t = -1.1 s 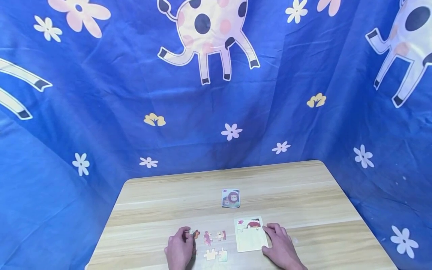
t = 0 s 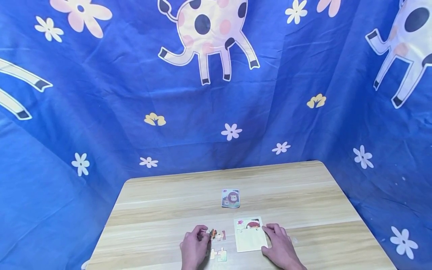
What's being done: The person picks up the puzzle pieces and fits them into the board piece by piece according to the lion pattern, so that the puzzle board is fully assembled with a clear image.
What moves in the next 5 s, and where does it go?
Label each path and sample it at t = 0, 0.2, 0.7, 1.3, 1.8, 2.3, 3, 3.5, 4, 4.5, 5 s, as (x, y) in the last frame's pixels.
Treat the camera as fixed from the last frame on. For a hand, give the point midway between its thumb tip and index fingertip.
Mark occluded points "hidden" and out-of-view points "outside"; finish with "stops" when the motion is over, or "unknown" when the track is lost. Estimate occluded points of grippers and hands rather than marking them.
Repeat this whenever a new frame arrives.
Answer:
green and orange puzzle piece: (212, 233) (216, 233) (228, 233) (238, 234) (243, 235) stops
left hand: (196, 233) (200, 233) (212, 233) (222, 234) (226, 234) (228, 232) (229, 235) (227, 233) (218, 229) (206, 231) (197, 234)

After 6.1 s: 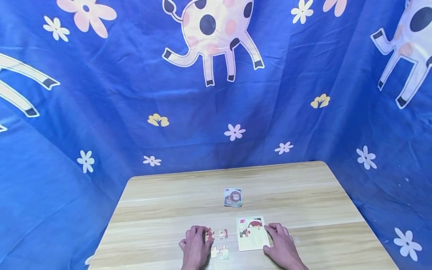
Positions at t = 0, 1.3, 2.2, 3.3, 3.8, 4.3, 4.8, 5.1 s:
red lion mane puzzle piece: (210, 234) (216, 232) (230, 233) (244, 230) (247, 231) stops
left hand: (199, 237) (203, 232) (216, 232) (231, 231) (234, 231) (236, 228) stops

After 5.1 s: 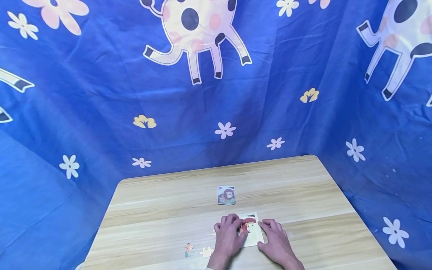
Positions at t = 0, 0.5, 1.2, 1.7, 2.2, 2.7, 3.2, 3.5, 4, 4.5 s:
lion face puzzle piece: (218, 233) (218, 233) (218, 233) (218, 233) (218, 233) (218, 233) (217, 233) (218, 234) (223, 231) (231, 229)
left hand: (234, 228) (233, 228) (220, 228) (213, 230) (208, 233) (204, 235) (204, 235) (205, 236) (209, 232) (217, 231)

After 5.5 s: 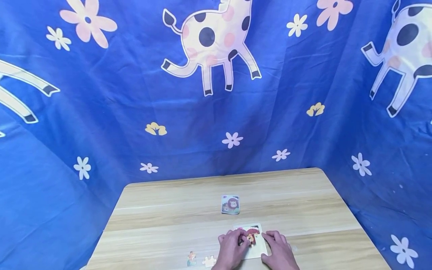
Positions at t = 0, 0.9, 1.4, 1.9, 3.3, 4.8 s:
left hand: (237, 240) (244, 240) (244, 237) (245, 237) (221, 241) (192, 251)

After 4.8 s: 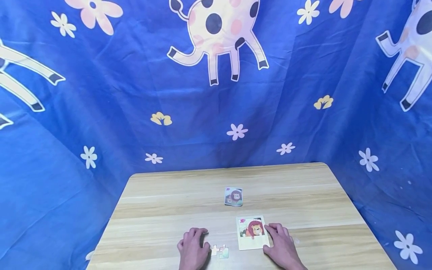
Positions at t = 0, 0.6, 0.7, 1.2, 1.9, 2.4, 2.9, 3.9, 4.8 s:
lion cub corner puzzle piece: (195, 247) (195, 247) (195, 247) (195, 247) (197, 247) (198, 248) (208, 243) (236, 239) (244, 240)
left hand: (195, 239) (187, 247) (186, 247) (184, 250) (185, 250) (185, 249) (194, 243) (223, 241) (232, 241)

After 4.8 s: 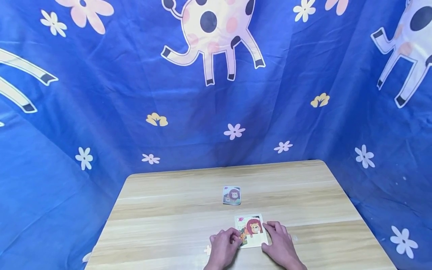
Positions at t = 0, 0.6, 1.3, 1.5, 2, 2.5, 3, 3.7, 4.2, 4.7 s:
left hand: (230, 240) (230, 238) (232, 237) (232, 238) (233, 239) (230, 239) (218, 241) (204, 247) (198, 251) (198, 252)

